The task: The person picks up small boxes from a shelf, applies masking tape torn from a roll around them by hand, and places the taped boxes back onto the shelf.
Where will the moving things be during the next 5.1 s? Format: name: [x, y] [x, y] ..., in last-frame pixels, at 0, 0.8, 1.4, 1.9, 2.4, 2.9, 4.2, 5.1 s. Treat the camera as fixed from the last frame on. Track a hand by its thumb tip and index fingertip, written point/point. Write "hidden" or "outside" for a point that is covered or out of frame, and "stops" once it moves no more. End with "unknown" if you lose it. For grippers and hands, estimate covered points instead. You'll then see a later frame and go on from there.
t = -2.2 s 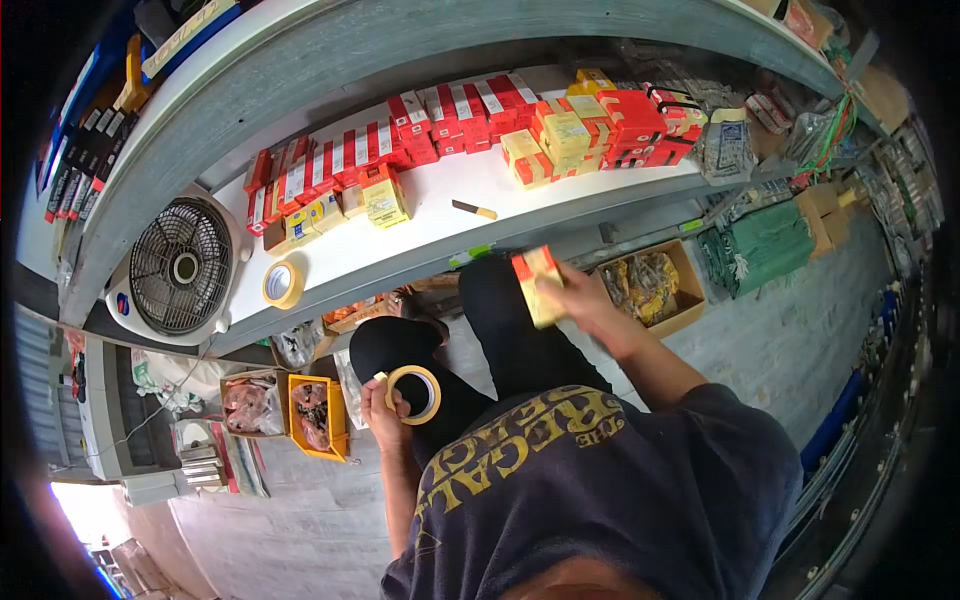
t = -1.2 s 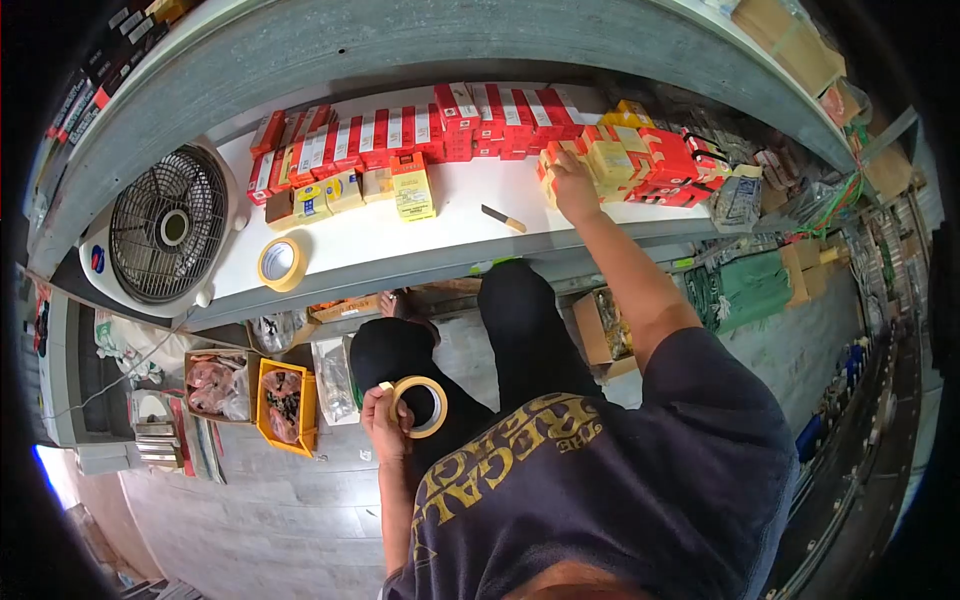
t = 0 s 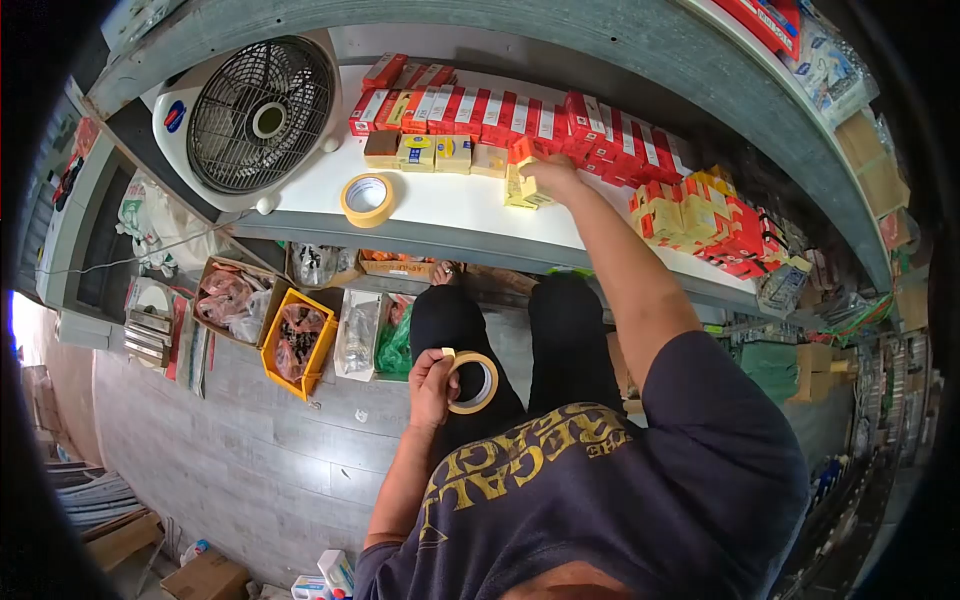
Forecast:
masking tape roll: [470, 382] [450, 394] [485, 386] [521, 366] [549, 364] [544, 367] [524, 341] [542, 337]
small yellow and orange box: [526, 165] [500, 314] [528, 340] [535, 344] [554, 335] [554, 335] [533, 345] [580, 323]
left hand: [446, 357]/[448, 358] [416, 369]/[420, 370] [461, 362]/[462, 359] [525, 355]/[523, 353] [561, 367]/[559, 349] [564, 374]/[566, 343] [533, 348]/[532, 330] [550, 340]/[556, 320]
right hand: [521, 176]/[531, 168] [508, 338]/[501, 290] [540, 350]/[523, 321] [544, 357]/[539, 316] [559, 357]/[558, 345] [580, 329]/[577, 331] [548, 340]/[550, 328] [581, 339]/[568, 295]

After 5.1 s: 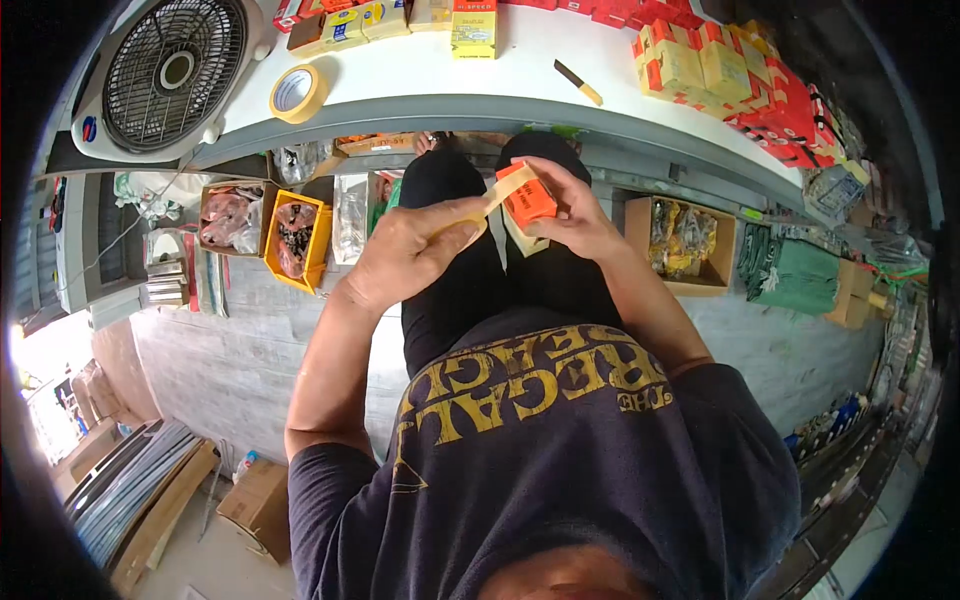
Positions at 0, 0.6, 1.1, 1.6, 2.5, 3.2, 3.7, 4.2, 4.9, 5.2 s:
masking tape roll: [462, 228] hidden hidden [482, 268] [493, 282] [470, 293] [482, 263] [502, 262] [512, 257] [511, 261]
small yellow and orange box: [526, 204] [519, 238] [517, 227] [535, 212] [528, 211] [496, 239] [514, 214] [527, 192] [533, 203] [539, 200]
left hand: [472, 231]/[483, 202] [496, 238]/[504, 220] [485, 228]/[484, 232] [489, 270]/[487, 275] [500, 249]/[509, 264] [481, 249]/[491, 260] [485, 234]/[493, 244] [509, 210]/[505, 246] [505, 229]/[511, 234] [518, 238]/[517, 257]
right hand: [528, 225]/[516, 164] [538, 207]/[508, 186] [512, 186]/[506, 175] [541, 168]/[532, 162] [546, 158]/[524, 159] [509, 292]/[461, 214] [511, 276]/[486, 188] [511, 208]/[512, 156] [539, 172]/[533, 155] [551, 163]/[541, 149]

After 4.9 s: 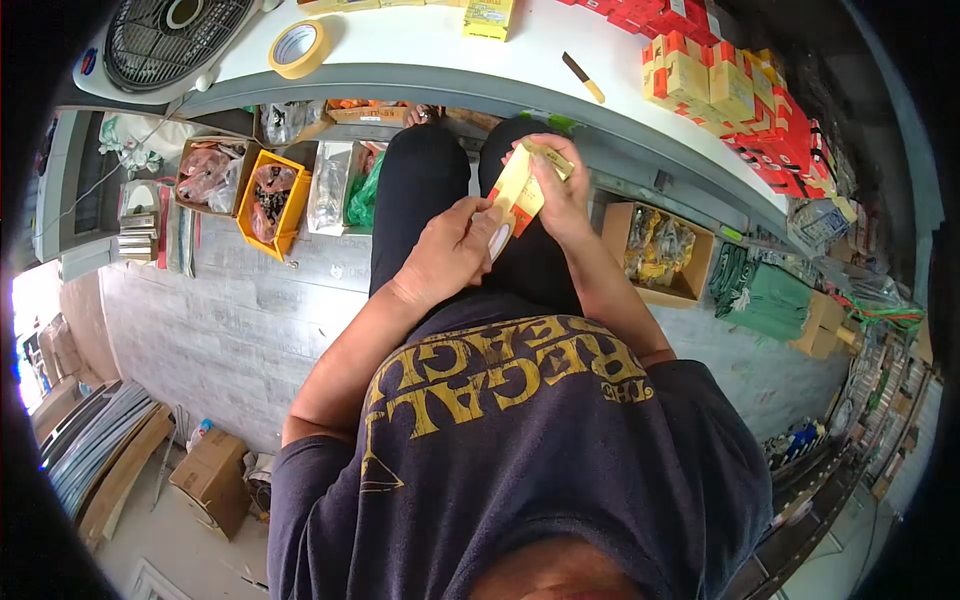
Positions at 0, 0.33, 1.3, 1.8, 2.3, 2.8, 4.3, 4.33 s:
masking tape roll: [497, 237] [495, 242] [501, 236] [492, 248] [475, 254] [495, 248] [506, 191] [506, 191]
small yellow and orange box: [525, 186] [531, 184] [538, 168] [522, 165] [497, 178] [514, 183] [529, 145] [529, 144]
left hand: [495, 207]/[499, 214] [505, 219]/[500, 239] [522, 214]/[515, 231] [501, 198]/[510, 216] [491, 195]/[501, 218] [516, 201]/[524, 218] [518, 197]/[512, 165] [516, 195]/[510, 165]
right hand: [534, 156]/[531, 139] [548, 149]/[539, 135] [580, 120]/[550, 121] [587, 127]/[562, 127] [499, 219]/[482, 147] [530, 201]/[499, 147] [549, 128]/[527, 113] [550, 127]/[527, 112]

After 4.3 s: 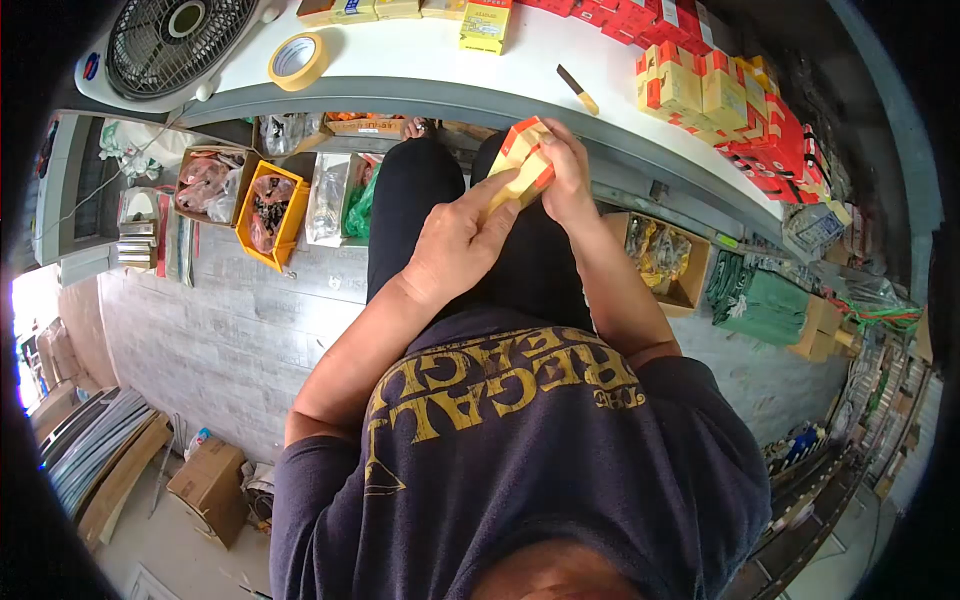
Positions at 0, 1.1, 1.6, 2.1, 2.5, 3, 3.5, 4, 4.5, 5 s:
masking tape roll: [501, 204] [478, 239] [477, 242] [475, 238] [474, 235] [498, 230] [512, 209] [526, 188] [514, 198] [476, 236]
small yellow and orange box: [523, 157] [538, 163] [516, 173] [525, 179] [520, 178] [520, 179] [537, 181] [564, 184] [560, 188] [510, 207]
left hand: [511, 208]/[505, 178] [510, 201]/[506, 218] [515, 202]/[516, 207] [507, 201]/[509, 199] [505, 207]/[505, 214] [520, 212]/[516, 225] [528, 211]/[524, 217] [542, 217]/[543, 211] [531, 219]/[525, 217] [497, 231]/[488, 243]
right hand: [544, 140]/[522, 125] [584, 134]/[557, 122] [518, 173]/[505, 146] [525, 202]/[516, 152] [516, 221]/[505, 153] [523, 204]/[504, 151] [535, 178]/[518, 148] [560, 222]/[554, 152] [551, 225]/[553, 157] [514, 237]/[501, 181]

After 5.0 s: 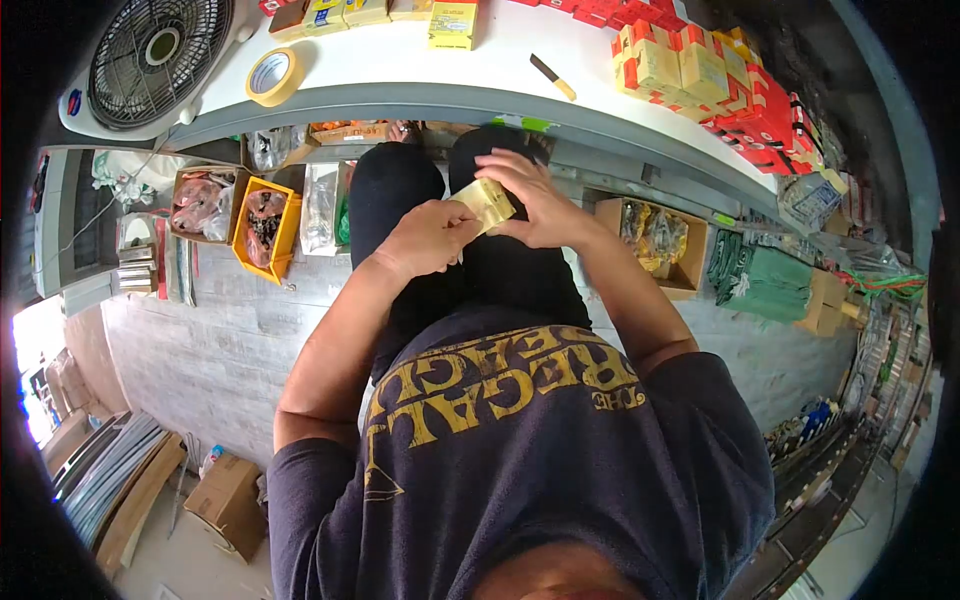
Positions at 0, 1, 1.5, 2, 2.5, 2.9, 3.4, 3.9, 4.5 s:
masking tape roll: [458, 232] [415, 259] [394, 268] [399, 273] [403, 274] [392, 277] [360, 294] [359, 298] [364, 304]
small yellow and orange box: [490, 201] [455, 203] [455, 203] [455, 203] [455, 203] [455, 203] [449, 211] [440, 216] [433, 219]
small knife with tan handle: [552, 76] [551, 76] [481, 154] [438, 232] [434, 237] [435, 247] [445, 270] [443, 277] [523, 69]
left hand: [478, 226]/[471, 239] [435, 214]/[439, 229] [421, 224]/[421, 240] [423, 229]/[413, 248] [422, 229]/[417, 240] [412, 233]/[409, 245] [371, 248]/[377, 259] [368, 252]/[376, 262] [362, 260]/[372, 266]
right hand: [497, 230]/[478, 175] [557, 82]/[563, 77] [492, 167]/[492, 165] [450, 244]/[460, 241] [439, 249]/[457, 249] [451, 259]/[463, 258] [457, 268]/[462, 263] [453, 274]/[461, 266] [528, 74]/[532, 72]

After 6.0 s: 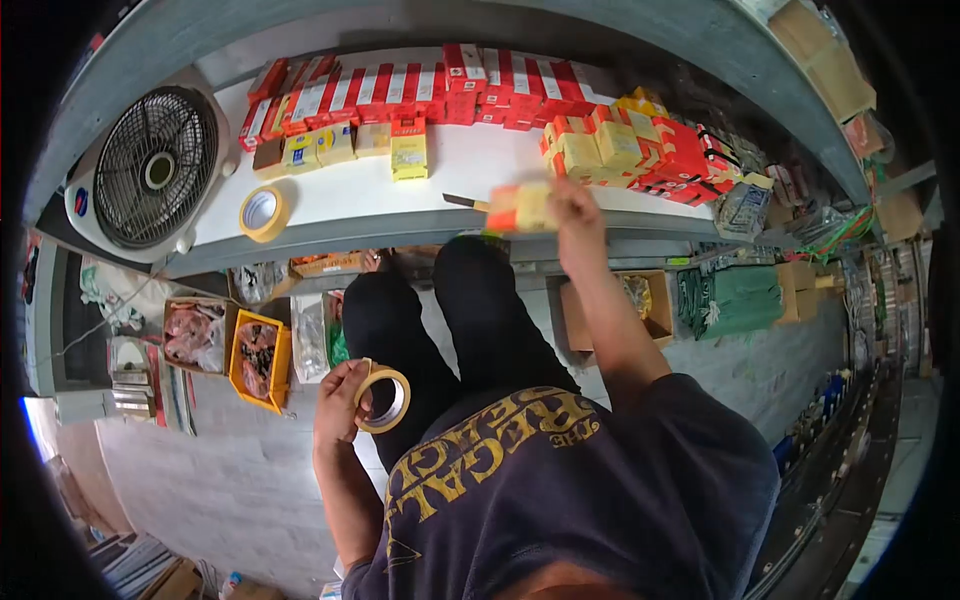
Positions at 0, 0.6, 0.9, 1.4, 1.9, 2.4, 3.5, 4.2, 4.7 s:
masking tape roll: [381, 399] [394, 391] [394, 392] [397, 391] [392, 387] [362, 406] [346, 404] [356, 398] [353, 409]
small yellow and orange box: [522, 207] [592, 149] [587, 145] [585, 142] [578, 139] stops
small yellow and orange box: [408, 150] [408, 150] [408, 150] [408, 150] [408, 150] [408, 150] [430, 161] [414, 268] [410, 294]
left hand: [360, 363]/[372, 369] [376, 352]/[387, 360] [377, 354]/[388, 362] [382, 354]/[394, 362] [372, 352]/[386, 358] [333, 377]/[348, 380] [318, 376]/[331, 381] [327, 370]/[342, 371] [331, 376]/[345, 376]
right hand: [551, 201]/[552, 185] [580, 163]/[604, 145] [567, 154]/[597, 146] [563, 153]/[588, 139] [531, 157]/[562, 138] [463, 204]/[478, 190] [420, 169]/[427, 140] [415, 287]/[423, 236] [419, 315]/[411, 264]

